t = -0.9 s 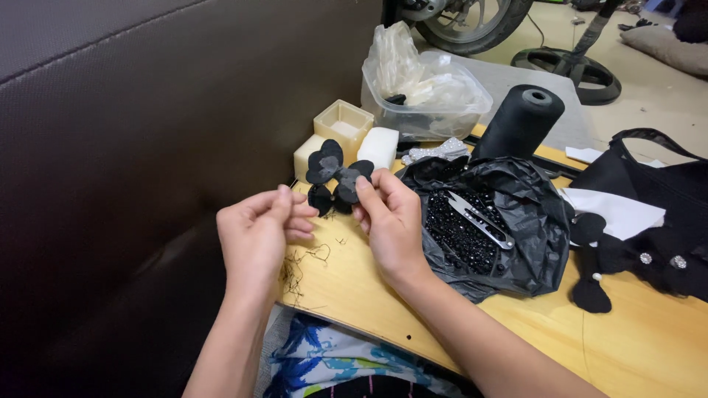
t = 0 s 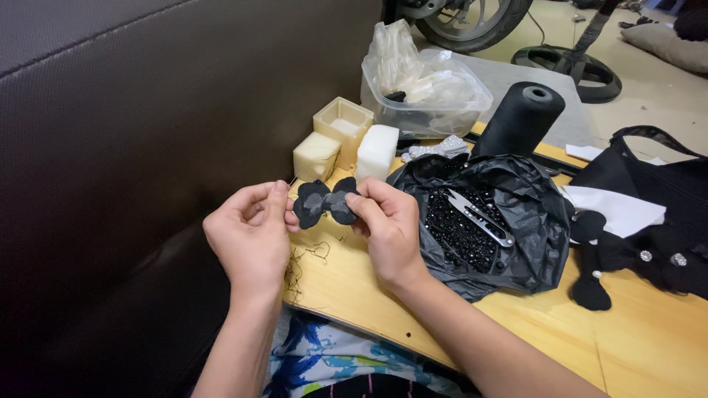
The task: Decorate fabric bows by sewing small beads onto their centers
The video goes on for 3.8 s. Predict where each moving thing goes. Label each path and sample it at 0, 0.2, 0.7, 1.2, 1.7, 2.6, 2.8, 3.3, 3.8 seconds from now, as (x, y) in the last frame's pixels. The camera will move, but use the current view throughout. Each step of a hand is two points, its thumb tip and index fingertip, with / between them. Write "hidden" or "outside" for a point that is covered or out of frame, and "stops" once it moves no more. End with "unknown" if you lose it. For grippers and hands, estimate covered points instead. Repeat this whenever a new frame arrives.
black fabric bow: (327, 202) (325, 201) (324, 205) (330, 207) (334, 208) stops
left hand: (280, 181)/(283, 184) (289, 192)/(298, 190) (296, 180)/(304, 183) (304, 190)/(311, 187) (312, 198)/(317, 199) (312, 205)/(308, 215) (305, 207)/(301, 215) (295, 207)/(301, 209) (316, 181)/(322, 185)
right hand: (351, 195)/(349, 216) (350, 197)/(349, 217) (347, 199)/(348, 221) (316, 206)/(329, 194) (326, 206)/(320, 201) (333, 203)/(326, 196) (338, 206)/(326, 202) (344, 195)/(336, 189) (331, 196)/(332, 182)

